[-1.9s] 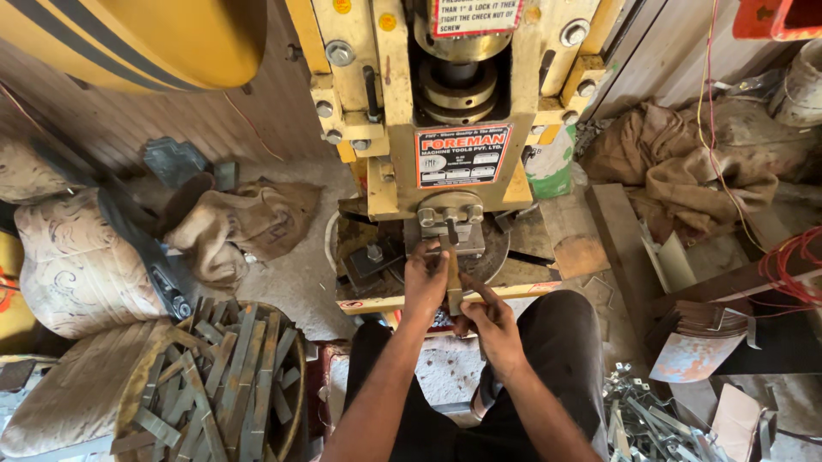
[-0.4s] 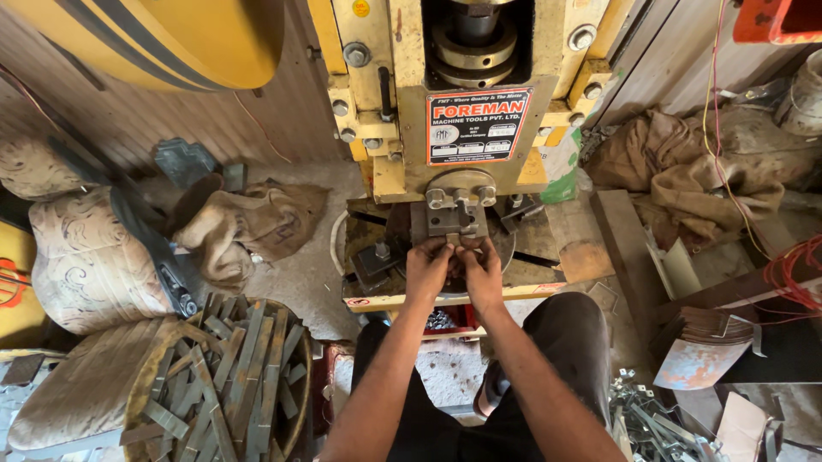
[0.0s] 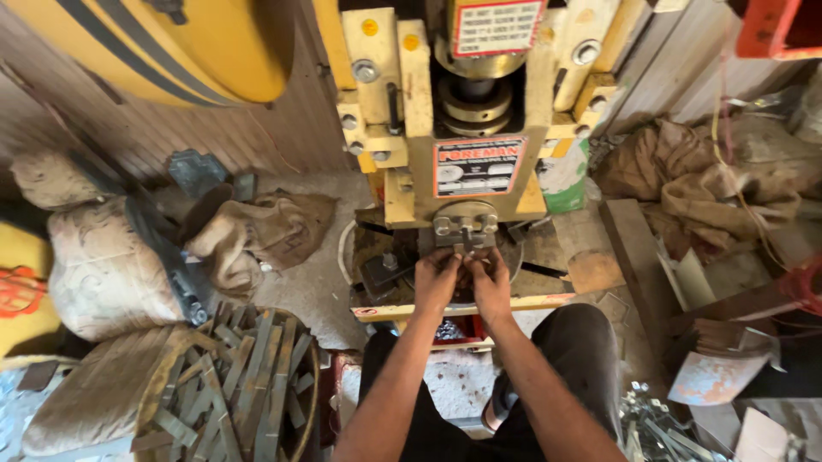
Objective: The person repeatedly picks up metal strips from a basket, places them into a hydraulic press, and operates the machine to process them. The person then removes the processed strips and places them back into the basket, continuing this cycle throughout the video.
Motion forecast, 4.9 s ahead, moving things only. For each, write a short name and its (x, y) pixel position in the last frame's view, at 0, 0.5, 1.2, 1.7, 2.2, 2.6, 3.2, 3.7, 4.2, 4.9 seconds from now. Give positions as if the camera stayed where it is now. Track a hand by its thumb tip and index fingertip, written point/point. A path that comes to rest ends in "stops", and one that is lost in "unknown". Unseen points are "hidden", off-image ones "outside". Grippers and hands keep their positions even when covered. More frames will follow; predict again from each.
flat metal strip: (460, 254) (471, 298) hidden hidden hidden hidden hidden hidden hidden hidden
flat metal strip: hidden hidden hidden (221, 396) (341, 368) (476, 369) (497, 316) (469, 289) stops
left hand: (460, 254)/(463, 255) (459, 283)/(468, 278) (296, 456)/outside (239, 421)/(220, 425) (307, 404)/(310, 384) (457, 359)/(474, 354) (483, 316)/(478, 303) (467, 265)/(463, 266) stops
right hand: (470, 258)/(472, 256) (484, 320)/(479, 322) (489, 365)/(481, 367) (465, 389)/(456, 390) (472, 379)/(463, 366) (513, 393)/(499, 385) (527, 370)/(514, 350) (478, 311)/(482, 283) (478, 303)/(479, 279) (480, 303)/(480, 280)

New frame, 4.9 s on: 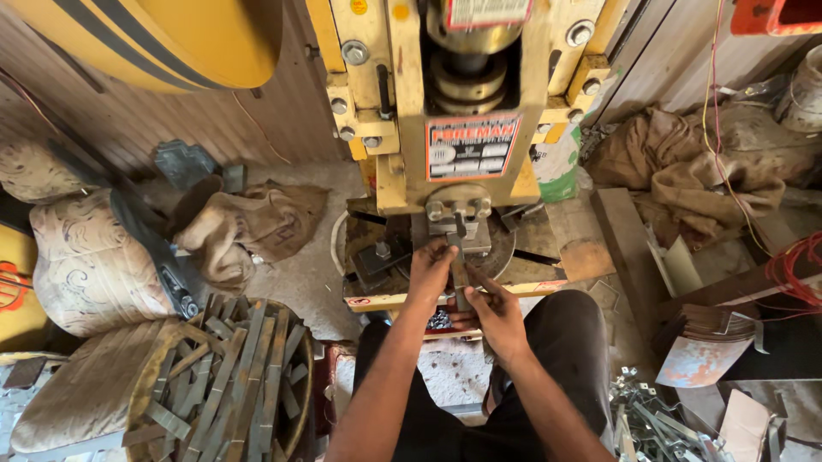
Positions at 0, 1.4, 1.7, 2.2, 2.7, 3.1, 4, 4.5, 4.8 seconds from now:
flat metal strip: (459, 273) (453, 239) (452, 240) (464, 277) (342, 436) hidden hidden hidden hidden
flat metal strip: hidden hidden hidden hidden hidden hidden (254, 358) (458, 298) (463, 296)
left hand: (456, 249)/(456, 252) (449, 237)/(455, 241) (450, 236)/(455, 241) (438, 241)/(450, 249) (344, 451)/(336, 441) (260, 404)/(237, 400) (279, 374)/(275, 372) (463, 315)/(459, 307) (471, 317)/(467, 313)
right hand: (469, 290)/(469, 267) (460, 245)/(461, 240) (460, 244)/(462, 240) (471, 289)/(467, 301) (482, 348)/(475, 347) (446, 367)/(440, 364) (461, 364)/(454, 362) (480, 367)/(470, 369) (490, 367)/(482, 372)

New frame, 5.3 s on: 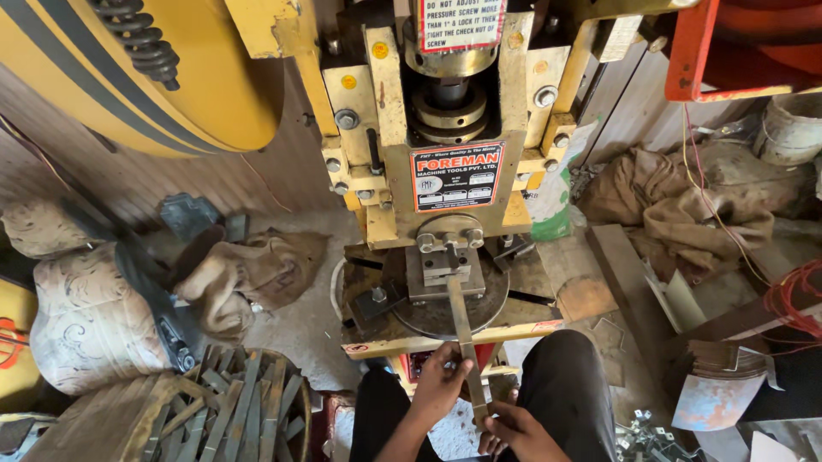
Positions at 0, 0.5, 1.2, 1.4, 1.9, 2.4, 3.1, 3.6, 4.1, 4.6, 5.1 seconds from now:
flat metal strip: (465, 345) (462, 354) (461, 344) (461, 328) (457, 316) (454, 315) (450, 285) (447, 284) (444, 283) (458, 291) (436, 416)
left hand: (470, 362)/(469, 356) (467, 361)/(466, 354) (466, 354)/(466, 344) (457, 321)/(454, 309) (452, 293)/(451, 287) (449, 293)/(449, 289) (445, 291)/(450, 289) (442, 286)/(448, 284) (440, 286)/(446, 285) (452, 291)/(452, 285) (446, 415)/(446, 409)
right hand: (488, 423)/(480, 422) (484, 424)/(477, 425) (482, 412)/(476, 401) (478, 372)/(482, 345) (465, 343)/(464, 317) (463, 342)/(462, 317) (456, 290)/(460, 293) (452, 285)/(457, 289) (449, 284)/(454, 291) (463, 291)/(455, 290) (482, 461)/outside

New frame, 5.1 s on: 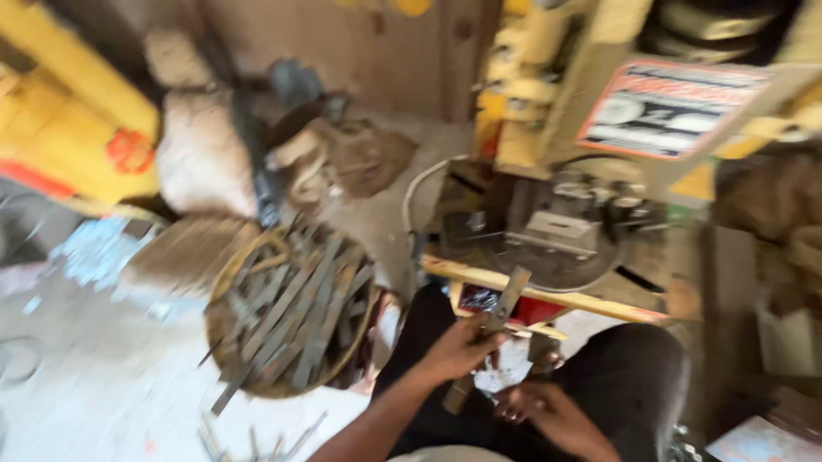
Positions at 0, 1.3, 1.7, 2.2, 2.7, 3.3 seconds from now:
flat metal strip: hidden (325, 289) (542, 283) (544, 283) (544, 246) (546, 250)
left hand: (500, 341)/(498, 335) (346, 281)/(343, 276) (539, 284)/(537, 281) (550, 289)/(545, 284) (548, 221)/(546, 217) (554, 220)/(557, 219)
right hand: (514, 391)/(502, 395) (508, 355)/(494, 343) (540, 368)/(530, 344) (547, 352)/(540, 348) (549, 278)/(555, 249) (551, 282)/(556, 255)

